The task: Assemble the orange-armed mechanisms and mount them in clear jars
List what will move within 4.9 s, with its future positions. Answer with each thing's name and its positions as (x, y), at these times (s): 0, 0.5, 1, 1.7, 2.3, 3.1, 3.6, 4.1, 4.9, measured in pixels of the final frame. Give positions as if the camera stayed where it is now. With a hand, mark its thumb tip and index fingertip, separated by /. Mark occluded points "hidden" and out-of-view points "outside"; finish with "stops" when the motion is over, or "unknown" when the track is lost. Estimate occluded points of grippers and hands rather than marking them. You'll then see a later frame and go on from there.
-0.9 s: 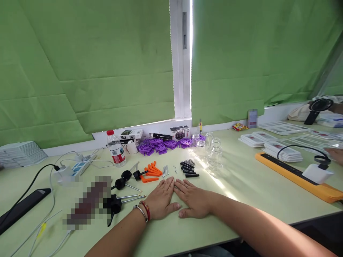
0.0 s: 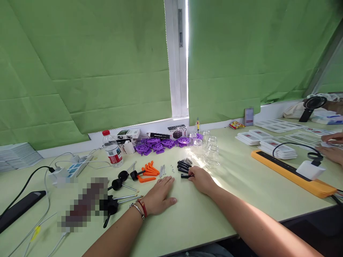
black plastic lever arm: (185, 176) (180, 184) (173, 184) (171, 187) (168, 187) (168, 186) (169, 186) (169, 182) (169, 181)
left hand: (176, 201)/(175, 180) (177, 186)/(180, 187) (177, 186)/(176, 186) (178, 187)/(176, 186) (177, 187)/(176, 187) (177, 188)/(177, 186) (177, 188)/(177, 187) (178, 188)/(178, 185) (177, 183)/(178, 181)
right hand: (190, 178)/(190, 177) (188, 173)/(186, 173) (189, 164)/(187, 164) (190, 162)/(186, 163) (188, 161)/(185, 163) (187, 161)/(185, 162) (189, 162)/(187, 163) (189, 162)/(187, 164) (175, 177)/(172, 181)

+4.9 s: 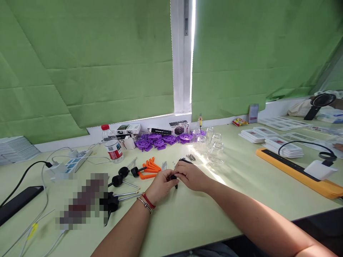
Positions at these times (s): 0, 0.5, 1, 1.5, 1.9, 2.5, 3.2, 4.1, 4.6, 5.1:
small silver metal pin: hidden hidden hidden hidden hidden hidden (197, 163) (175, 169) (173, 176) hidden
right hand: (178, 174)/(175, 178) (196, 161)/(193, 162) unknown

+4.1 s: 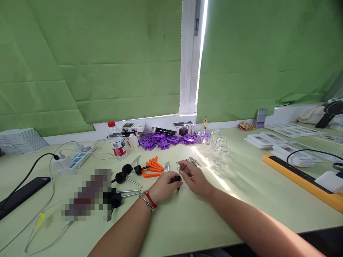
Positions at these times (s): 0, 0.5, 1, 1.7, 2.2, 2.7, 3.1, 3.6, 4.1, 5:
black plastic lever arm: (178, 182) (178, 185) (174, 186) (161, 195) (161, 198) (161, 201) stops
black plastic lever arm: hidden hidden hidden (186, 172) (175, 175) (176, 180) stops
small silver metal pin: (179, 169) (176, 176) hidden hidden hidden hidden hidden hidden hidden hidden
left hand: (184, 183)/(183, 184) (184, 182)/(184, 183) (178, 183)/(178, 177) (161, 189)/(161, 185) (180, 177)/(181, 174) (181, 178)/(179, 181) (181, 180)/(180, 182) (182, 181)/(180, 183) stops
right hand: (182, 173)/(178, 164) (182, 178)/(174, 179) (184, 174)/(177, 172) (190, 175)/(191, 174) (181, 177)/(180, 178) (194, 162)/(190, 164) (194, 161)/(190, 161) (191, 161)/(188, 162) (191, 162)/(188, 163) (193, 163)/(190, 164)

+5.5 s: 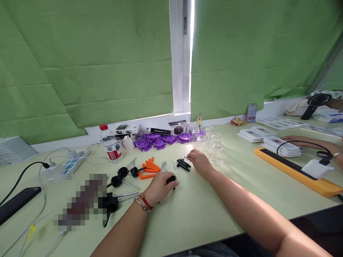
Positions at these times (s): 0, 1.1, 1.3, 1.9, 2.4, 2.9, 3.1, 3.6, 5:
black plastic lever arm: (173, 181) (173, 181) (173, 182) (172, 182) (172, 183) (171, 186) (170, 188) (167, 192) (167, 198)
black plastic lever arm: (183, 168) (183, 168) (183, 168) (183, 168) (183, 168) (183, 168) (183, 168) (182, 166) (173, 177)
small silver metal pin: hidden hidden (194, 158) (175, 172) (174, 176) (171, 178) hidden hidden hidden
left hand: (179, 182)/(177, 185) (179, 182)/(176, 185) (179, 182)/(176, 185) (179, 182)/(176, 186) (179, 182)/(177, 186) (176, 181)/(174, 177) (174, 182)/(171, 180) (170, 186)/(168, 184) (175, 176)/(175, 177)
right hand: (189, 158)/(186, 161) (197, 158)/(194, 157) (199, 162)/(196, 162) (177, 172)/(173, 164) (176, 177)/(173, 176) (177, 177)/(174, 180) (188, 159)/(185, 158) (186, 170)/(189, 170) (188, 164)/(186, 167)

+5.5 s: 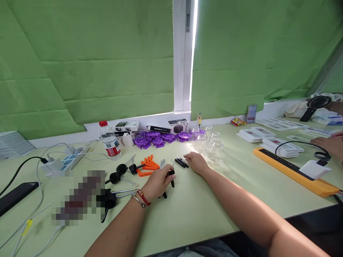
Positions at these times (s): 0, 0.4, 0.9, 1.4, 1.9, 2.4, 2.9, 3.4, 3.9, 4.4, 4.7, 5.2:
small silver metal pin: hidden hidden hidden hidden hidden hidden (189, 156) (186, 155) (173, 163) (172, 171) (171, 172) hidden
left hand: (174, 176)/(174, 173) (173, 176)/(175, 174) (175, 176)/(174, 174) (175, 177)/(174, 174) (174, 178)/(175, 174) (175, 178)/(175, 173) (176, 178)/(175, 175) (175, 178)/(175, 171) (176, 178)/(175, 166) (175, 178)/(175, 165) (175, 178)/(175, 165) (174, 177)/(173, 173)
right hand: (187, 158)/(183, 157) (185, 159)/(182, 160) (189, 153)/(187, 156) (175, 173)/(172, 177) (176, 173)/(173, 176) (177, 167)/(176, 171) (194, 160)/(190, 158) (188, 157)/(185, 147) (175, 170)/(172, 161) (176, 172)/(170, 166) (176, 174)/(171, 175) (175, 175)/(170, 172)

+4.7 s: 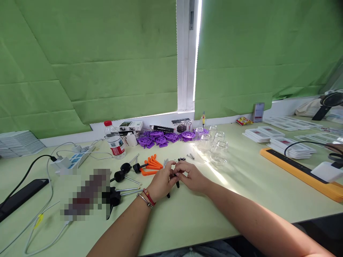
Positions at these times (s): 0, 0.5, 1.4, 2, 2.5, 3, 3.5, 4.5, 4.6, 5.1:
black plastic lever arm: (177, 181) (176, 181) (169, 189) stops
black plastic lever arm: hidden hidden (181, 163) (181, 163) (181, 163) (181, 163) (179, 162) (170, 166) (173, 169) (173, 176)
left hand: (178, 178)/(178, 165) (178, 176)/(176, 173) (169, 179)/(169, 181) (169, 178)/(169, 180) (169, 178)/(169, 181) (168, 176)/(168, 179) (169, 175)/(169, 178) (176, 167)/(176, 167) (179, 172)/(178, 172) (181, 181)/(179, 181)
right hand: (179, 174)/(174, 175) (178, 174)/(173, 172) (188, 163)/(188, 166) (190, 163)/(190, 164) (193, 163)/(189, 162) (190, 160)/(189, 162) (182, 164)/(182, 167) (178, 168)/(178, 171) (181, 163)/(180, 166) (178, 173)/(174, 176)

